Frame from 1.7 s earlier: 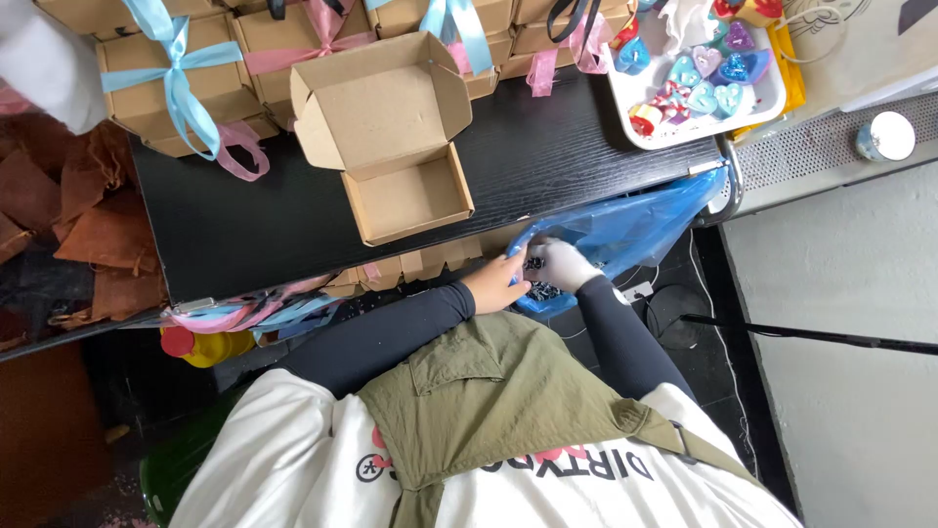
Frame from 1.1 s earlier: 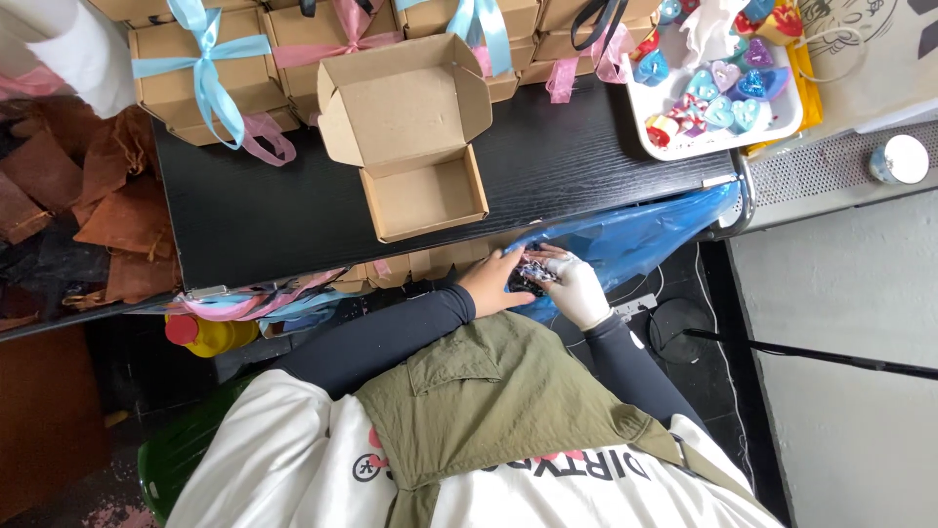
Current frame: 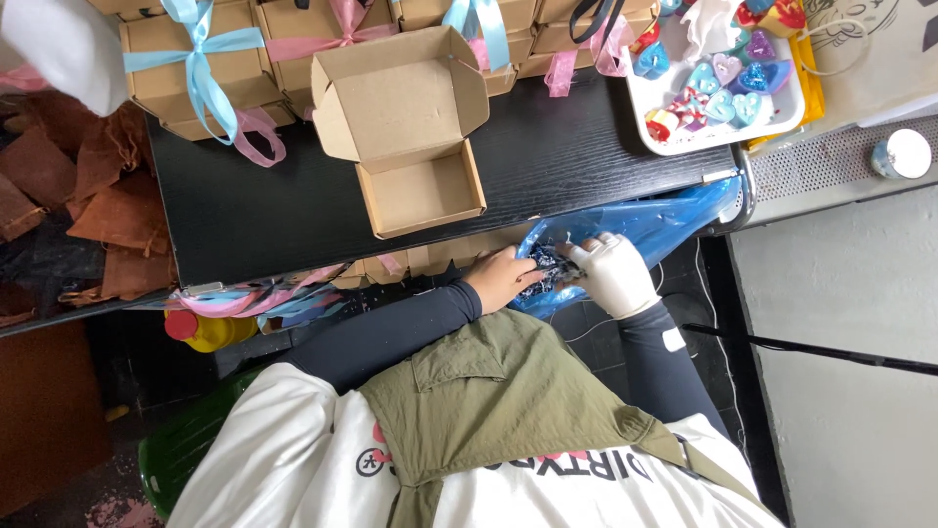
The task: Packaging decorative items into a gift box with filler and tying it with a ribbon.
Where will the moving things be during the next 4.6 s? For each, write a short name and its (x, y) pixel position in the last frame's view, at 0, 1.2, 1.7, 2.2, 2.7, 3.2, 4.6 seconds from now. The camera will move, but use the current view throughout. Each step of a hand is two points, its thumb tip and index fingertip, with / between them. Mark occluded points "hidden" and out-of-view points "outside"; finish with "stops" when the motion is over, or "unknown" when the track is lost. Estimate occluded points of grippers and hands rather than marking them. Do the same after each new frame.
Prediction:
bunch of black and white shredded paper filler: (554, 264) (617, 272) (479, 259) (455, 237) (427, 212) (396, 183) (426, 193)
blue plastic bag: (623, 238) (650, 233) (642, 239) stops
left hand: (541, 278)/(527, 276) (541, 288)/(552, 261) (466, 184)/(524, 182) (453, 204)/(480, 187) (388, 209)/(423, 129) (434, 198)/(411, 127) (424, 245)/(392, 222)
right hand: (557, 289)/(559, 243) (618, 239)/(613, 252) (487, 253)/(467, 226) (440, 243)/(417, 196) (414, 318)/(396, 238) (480, 192)/(483, 149) (466, 267)/(476, 216)

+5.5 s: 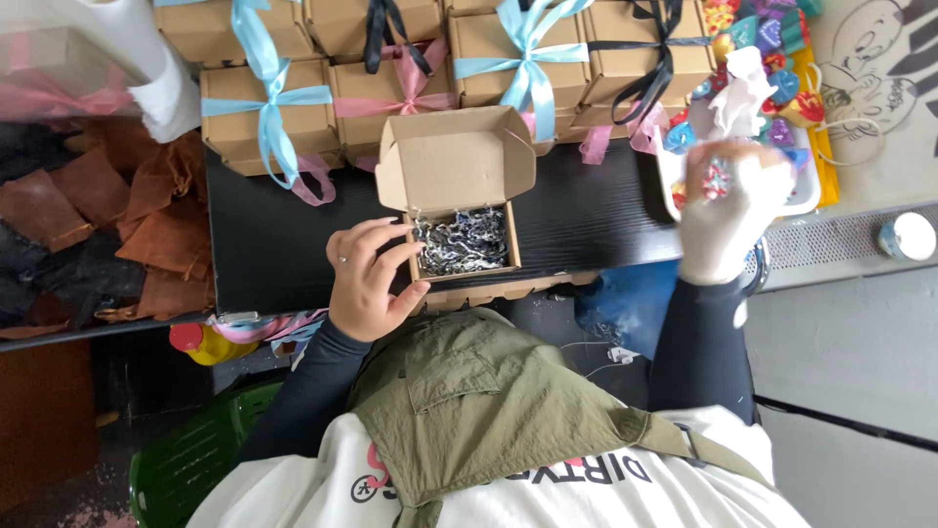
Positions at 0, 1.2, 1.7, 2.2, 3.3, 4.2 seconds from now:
white wiping tissue: (742, 92) outside (769, 95) outside (743, 58) hidden
right hand: (689, 162)/(705, 155) (795, 25)/outside (811, 100)/(784, 89) (802, 25)/(809, 2) (765, 70)/(742, 65) (721, 7)/outside

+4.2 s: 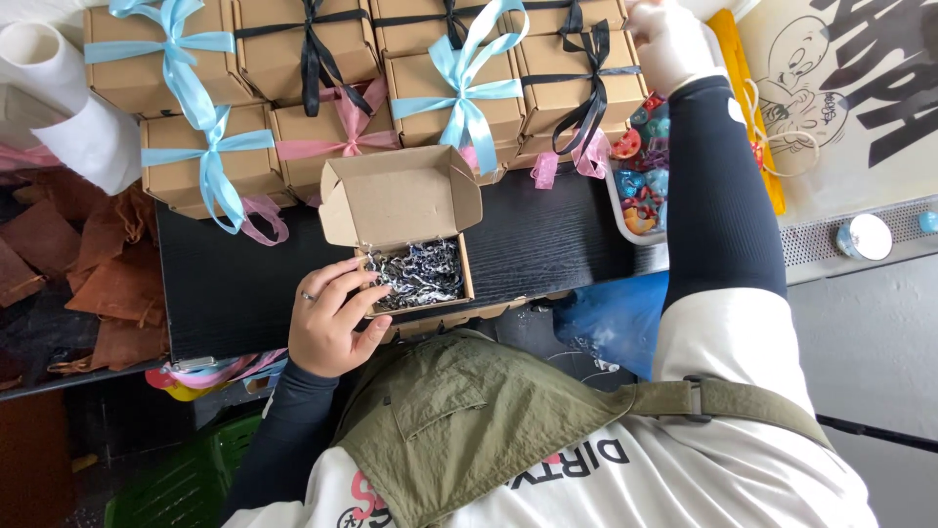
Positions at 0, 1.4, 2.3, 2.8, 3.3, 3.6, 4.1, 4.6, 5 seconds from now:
white wiping tissue: hidden (697, 143) (496, 246) (482, 324) (472, 307) (496, 322) (427, 299) (469, 269) (472, 318)
purple butterfly ornament: hidden (669, 146) (473, 332) (458, 351) (435, 322) (434, 317) (442, 315) (451, 311) (409, 288)
left hand: (391, 311)/(382, 289) (393, 312)/(387, 287) (450, 352)/(477, 301) (451, 374)/(436, 259) (452, 338)/(434, 289) (442, 346)/(429, 298) (434, 307)/(439, 275) (430, 332)/(433, 290) (420, 310)/(398, 279)
right hand: (649, 27)/(630, 16) (673, 147)/(687, 137) (493, 300)/(473, 242) (479, 350)/(464, 322) (465, 330)/(449, 306) (509, 336)/(503, 311) (457, 321)/(428, 309) (496, 269)/(484, 211) (497, 309)/(459, 273)

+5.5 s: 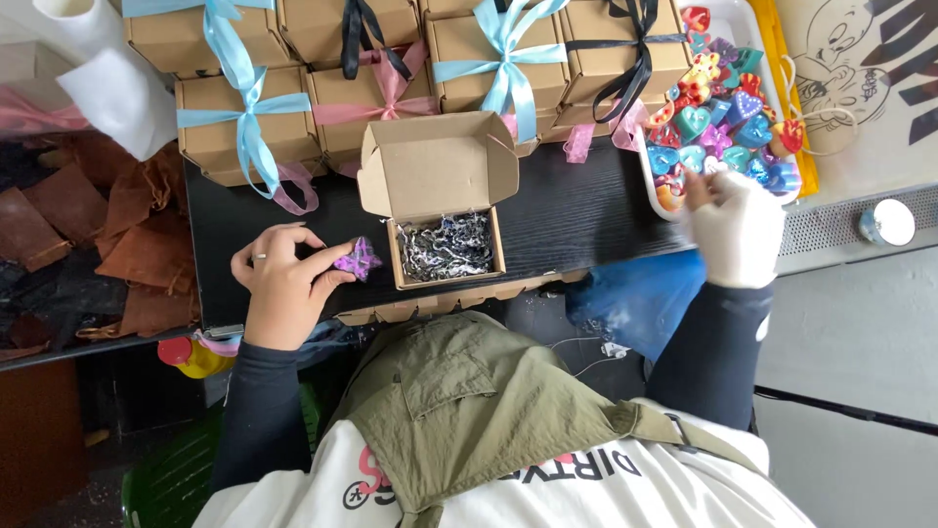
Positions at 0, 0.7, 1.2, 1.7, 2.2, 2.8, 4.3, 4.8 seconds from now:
white wiping tissue: (709, 173) (728, 143) (732, 144) (566, 285) (535, 243) (491, 317) (491, 368) (624, 215)
purple heart ornament with white dots: (744, 106) (742, 101) (749, 103) (517, 289) (469, 320) (455, 321) (477, 334) (431, 313)
left hand: (350, 276)/(346, 247) (355, 274)/(359, 244) (352, 272)/(341, 221) (464, 305)/(457, 235) (477, 328)/(487, 258) (467, 337)/(456, 250) (479, 358)/(490, 311) (452, 340)/(431, 291)
right hand: (680, 175)/(699, 202) (736, 114)/(758, 114) (731, 134)/(748, 101) (525, 314)/(534, 237) (538, 286)/(543, 196) (474, 332)/(473, 299) (513, 337)/(458, 306) (606, 231)/(612, 222)

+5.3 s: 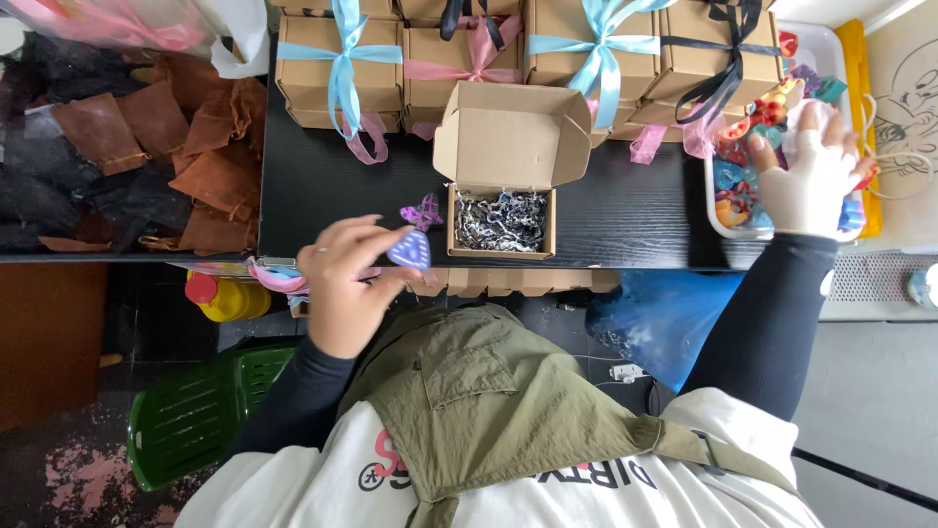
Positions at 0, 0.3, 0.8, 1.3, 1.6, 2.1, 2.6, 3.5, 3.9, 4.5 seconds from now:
purple heart ornament with white dots: (410, 251) (362, 229) (387, 218) stops
black organza pouch: hidden hidden hidden hidden hidden hidden hidden hidden (81, 154) (126, 157)
left hand: (423, 277)/(407, 234) (372, 248)/(353, 219) (386, 241)/(365, 207) (244, 153)/(242, 152) (213, 167)/(145, 136) (181, 153)/(77, 106) (209, 189)/(154, 159) (102, 149)/(92, 165) (95, 170)/(70, 150) (77, 157)/(104, 128)
right hand: (750, 144)/(812, 108) (689, 182)/(721, 149) (594, 193)/(596, 177) (604, 185)/(602, 176) (604, 186)/(599, 178) (599, 184)/(598, 176) stops

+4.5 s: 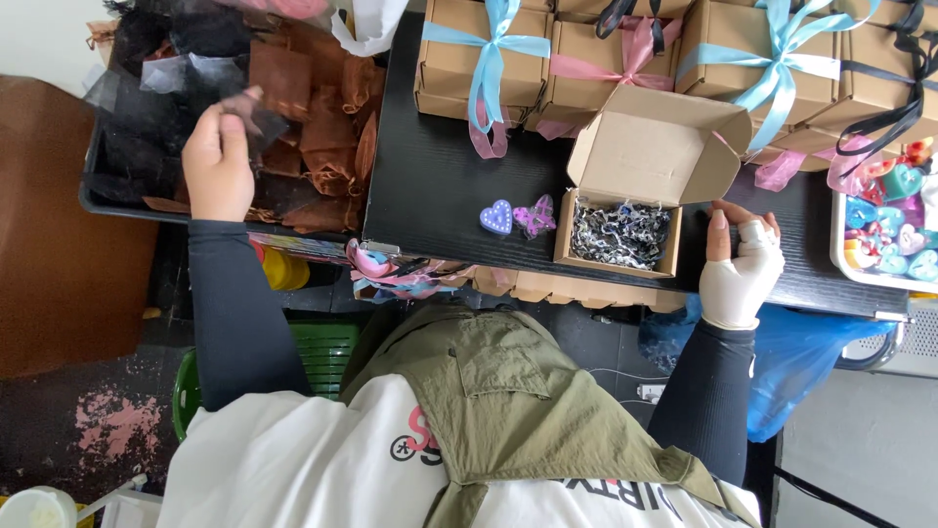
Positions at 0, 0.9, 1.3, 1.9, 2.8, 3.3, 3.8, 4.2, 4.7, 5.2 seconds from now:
purple heart ornament with white dots: (497, 217) (497, 217) (497, 217) (497, 217) (497, 217) (497, 217) (497, 217) (497, 233) (497, 260) (479, 278)
black organza pouch: (256, 120) (296, 169) (302, 134) (442, 252) (493, 360) (486, 352) (464, 313) (414, 263) (437, 259) (459, 273)
left hand: (217, 114)/(242, 89) (296, 182)/(292, 178) (297, 148)/(287, 151) (456, 241)/(458, 225) (477, 329)/(466, 305) (480, 322)/(467, 296) (476, 369)/(493, 343) (428, 281)/(416, 239) (454, 275)/(439, 238) (476, 292)/(469, 249)
right hand: (719, 212)/(717, 206) (719, 214)/(714, 211) (725, 217)/(716, 210) (553, 278)/(568, 253) (490, 321)/(495, 302) (527, 346)/(556, 328) (514, 267)/(498, 255) (492, 269)/(466, 206) (476, 291)/(494, 230) (467, 319)/(474, 250)

